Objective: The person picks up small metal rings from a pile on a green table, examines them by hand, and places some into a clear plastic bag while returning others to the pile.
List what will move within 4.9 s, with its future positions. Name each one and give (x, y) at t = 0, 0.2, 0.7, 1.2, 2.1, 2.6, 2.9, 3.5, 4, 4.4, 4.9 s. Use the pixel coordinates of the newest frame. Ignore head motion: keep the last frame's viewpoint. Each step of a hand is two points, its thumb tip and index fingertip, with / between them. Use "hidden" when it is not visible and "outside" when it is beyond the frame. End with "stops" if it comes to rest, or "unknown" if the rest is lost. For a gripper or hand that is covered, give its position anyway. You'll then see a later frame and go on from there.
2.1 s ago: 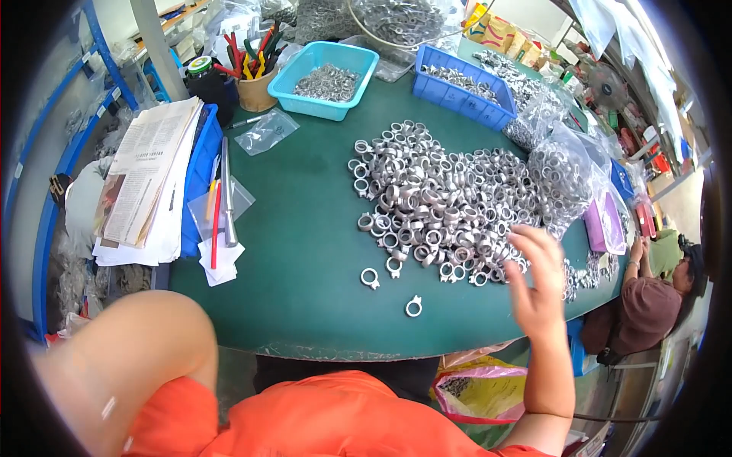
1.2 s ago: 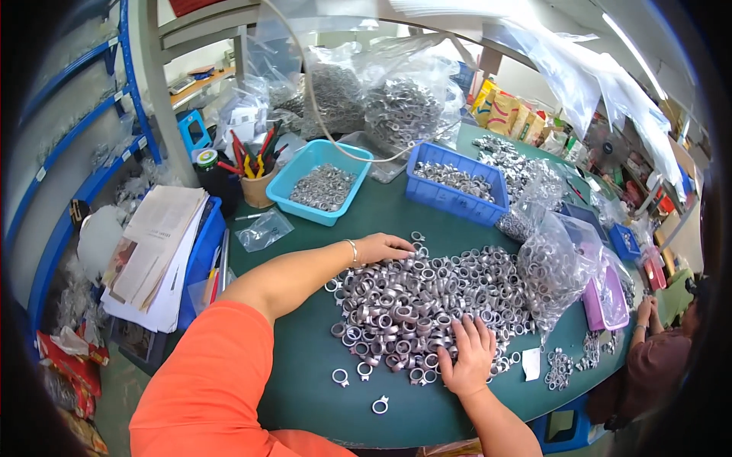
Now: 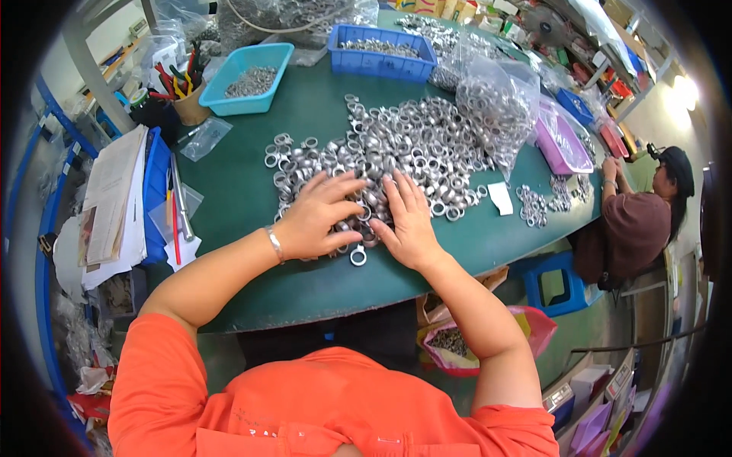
pile of metal rings: (383, 166) (381, 171) (378, 175) (351, 189) stops
silver metal ring: hidden hidden hidden (426, 222) (365, 265) (365, 273) (370, 284) (374, 281) (372, 287) (346, 293) (341, 285)
silver metal ring: hidden hidden hidden hidden (396, 248) (396, 248) (396, 248) (396, 248) (396, 248) (396, 248) (366, 280)
left hand: (355, 238)/(358, 211) (338, 285)/(344, 223) (344, 258)/(328, 191) (378, 310)/(386, 287) (357, 270)/(361, 270) (356, 284)/(357, 281) (356, 294)/(356, 287) (358, 285)/(362, 283) (357, 283)/(368, 278) (351, 273)/(362, 284) (361, 287)/(364, 287)
right hand: (374, 221)/(387, 178) (385, 253)/(401, 209) (407, 256)/(419, 232) (419, 225)/(422, 209) (362, 284)/(365, 275) (372, 280)/(372, 261) (383, 277)/(369, 271) (378, 295)/(389, 266) (370, 295)/(381, 271) (400, 270)/(398, 260) (376, 291)/(375, 286)

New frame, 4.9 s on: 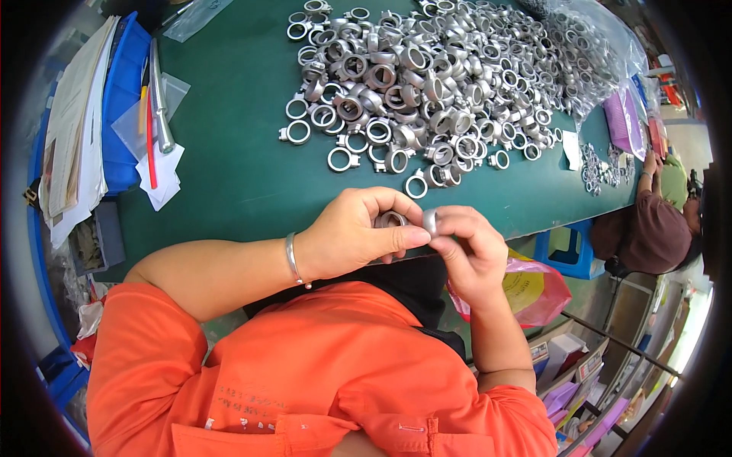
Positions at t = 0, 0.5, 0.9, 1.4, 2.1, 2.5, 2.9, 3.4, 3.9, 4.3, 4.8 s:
silver metal ring: (451, 175) (451, 175) (451, 175) (455, 175) (430, 221) (443, 220) (410, 234) hidden hidden hidden hidden
silver metal ring: (436, 176) (436, 176) (436, 176) (436, 176) (436, 176) (436, 176) (436, 176) (437, 205) (429, 213) (431, 217) (377, 197)
handful of metal rings: hidden hidden hidden (378, 247) (385, 220) (387, 214) (390, 242) (383, 208) (386, 215) (384, 212) (375, 214)
left hand: (421, 231)/(421, 228) (413, 235)/(419, 225) (414, 237)/(415, 224) (418, 223)/(417, 227) (418, 231)/(421, 226) (413, 221)/(416, 222) (415, 205)/(429, 218) (420, 218)/(419, 215) (417, 230)/(418, 224) (418, 225)/(420, 215) (407, 202)/(407, 201)
right hand: (434, 235)/(437, 230) (426, 239)/(449, 199) (423, 234)/(441, 214) (457, 188)/(462, 177) (422, 236)/(429, 226) (441, 241)/(474, 208) (441, 230)/(450, 219) (432, 219)/(439, 211) (422, 234)/(437, 219) (426, 228)/(449, 217) (419, 199)/(422, 189)

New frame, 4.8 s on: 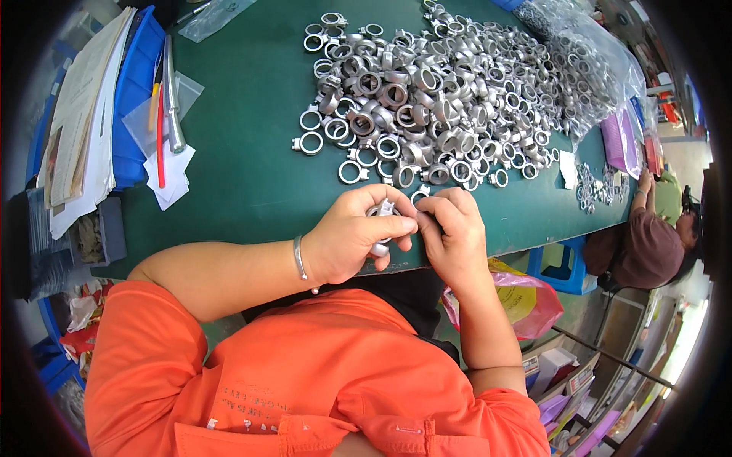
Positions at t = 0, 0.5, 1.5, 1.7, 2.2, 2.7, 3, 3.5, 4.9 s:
pile of metal rings: (428, 101) (428, 101) (428, 101) (428, 101) (428, 101) (428, 101) (428, 101) (428, 101) (443, 87)
silver metal ring: (420, 200) (430, 220) (439, 217) (428, 226) hidden hidden hidden hidden hidden
silver metal ring: hidden hidden hidden hidden (453, 176) (445, 205) (458, 200) (413, 240) hidden
handful of metal rings: (381, 226) (388, 224) (383, 217) (383, 243) (396, 225) (401, 205) (396, 197) (396, 242) hidden
left hand: (413, 216)/(412, 215) (418, 236)/(417, 232) (414, 226)/(417, 225) (408, 213)/(415, 221) (422, 204)/(420, 210) (431, 220)/(433, 212) (427, 212)/(426, 202) (418, 213)/(417, 224) (452, 153)/(466, 123)
right hand: (422, 213)/(425, 204) (432, 231)/(437, 226) (438, 237)/(461, 207) (425, 243)/(433, 232) (455, 191)/(464, 183) (465, 204)/(460, 188) (464, 217)/(473, 189) (454, 202)/(465, 188) (554, 258)/(562, 255)

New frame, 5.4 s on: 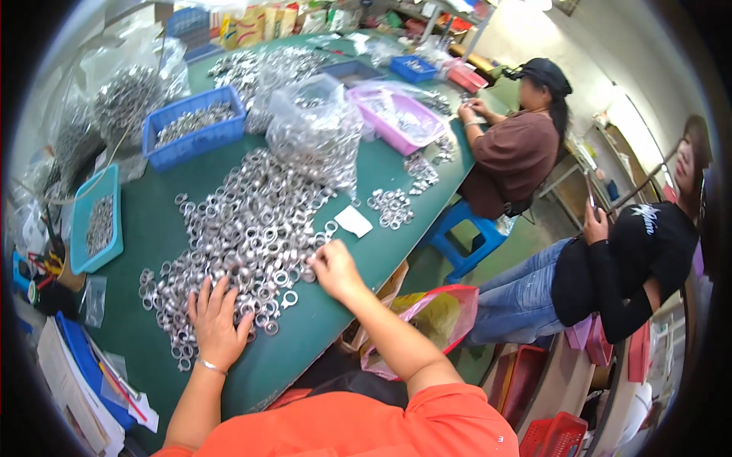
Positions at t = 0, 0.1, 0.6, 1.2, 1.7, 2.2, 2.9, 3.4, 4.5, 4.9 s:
silver metal ring: (309, 273) (309, 275) (279, 301) (267, 328) (260, 360) (253, 353) (249, 355) hidden hidden hidden
silver metal ring: hidden hidden hidden hidden hidden (285, 329) (272, 345) (260, 368) hidden hidden
silver metal ring: hidden hidden hidden hidden (269, 329) (269, 329) (269, 329) (284, 326) (273, 375) hidden
left hand: (247, 316)/(234, 293) (249, 319)/(235, 295) (251, 324)/(247, 320) (262, 340)/(258, 336) (253, 342)/(268, 346) (268, 351)/(272, 348) (264, 348)/(268, 345) (251, 346)/(265, 355) (265, 356)/(274, 357) (265, 357)/(267, 360)
right hand: (310, 261)/(319, 258) (308, 268)/(317, 266) (282, 313)/(276, 306) (275, 316)/(266, 312) (284, 348)/(273, 351) (292, 333)/(289, 329) (281, 355)/(277, 330) (291, 332)/(286, 326) (287, 350)/(280, 351) (277, 308)/(273, 297)

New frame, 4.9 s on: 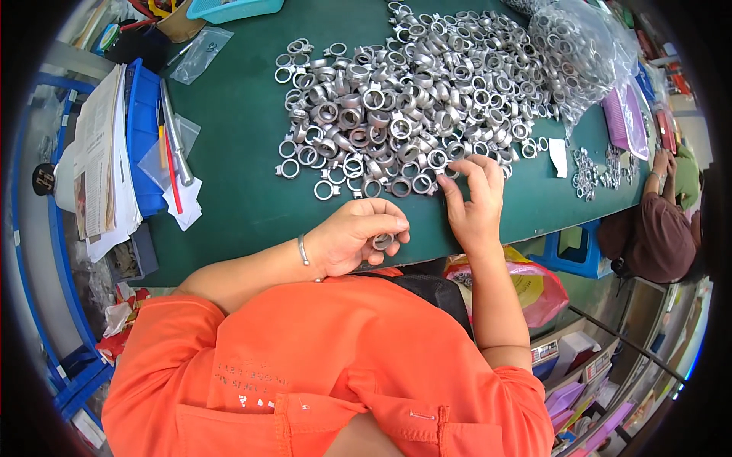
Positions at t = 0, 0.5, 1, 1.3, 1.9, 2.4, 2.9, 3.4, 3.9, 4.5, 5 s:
silver metal ring: (452, 170) (420, 196) (420, 205) (419, 211) (412, 215) (379, 239) hidden hidden hidden hidden hidden
silver metal ring: hidden hidden (422, 187) (422, 187) (422, 187) (426, 196) (415, 217) (418, 214) (390, 221) hidden hidden
silver metal ring: hidden hidden hidden hidden (429, 175) (429, 175) (429, 175) (429, 175) (429, 175) (419, 205) (416, 214)
handful of metal rings: (383, 240) (382, 227) (376, 208) (377, 216) (380, 219) (363, 240) (377, 219) (374, 217) (377, 240) (381, 224) (378, 219)
left hand: (403, 221)/(401, 224) (403, 200)/(407, 208) (407, 218)/(408, 218) (408, 228)/(408, 218) (408, 227)/(407, 223) (386, 210)/(393, 219) (406, 230)/(407, 226) (404, 225)/(407, 218) (388, 200)/(405, 219) (410, 211)/(408, 213) (405, 227)/(406, 223)
right hand: (446, 175)/(455, 162) (420, 203)/(429, 189) (421, 217)/(421, 216) (429, 213)/(426, 191) (423, 226)/(418, 219) (431, 195)/(438, 185) (435, 213)/(441, 205) (411, 228)/(422, 201) (411, 236)/(407, 226) (421, 213)/(438, 200) (428, 210)/(422, 196)

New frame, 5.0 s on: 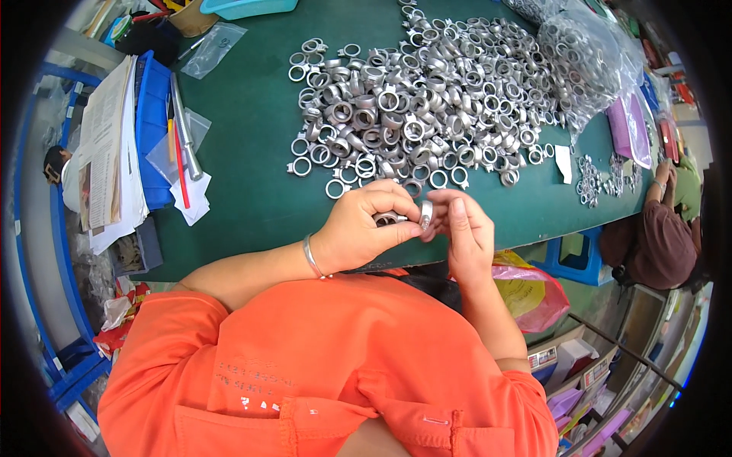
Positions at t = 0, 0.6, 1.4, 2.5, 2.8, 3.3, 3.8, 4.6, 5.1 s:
silver metal ring: (459, 176) (461, 176) (426, 214) (381, 210) hidden hidden hidden hidden hidden
silver metal ring: (438, 179) (438, 179) (438, 179) (439, 189) (422, 212) (426, 221) (474, 233) hidden hidden
handful of metal rings: (389, 219) (381, 211) (387, 225) (368, 224) (384, 210) (386, 224) (368, 213) (386, 218) (494, 224)
left hand: (416, 228)/(417, 224) (409, 220)/(400, 212) (411, 235)/(417, 223) (377, 188)/(393, 194) (414, 222)/(414, 219) (407, 232)/(414, 223) (366, 177)/(395, 182) (400, 179)/(404, 195) (499, 231)/(512, 223)
right hand: (438, 212)/(432, 197) (469, 193)/(470, 184) (432, 224)/(424, 207) (436, 202)/(440, 196) (427, 223)/(427, 220) (418, 232)/(428, 206) (474, 201)/(469, 194) (446, 218)/(455, 226) (509, 209)/(491, 192)

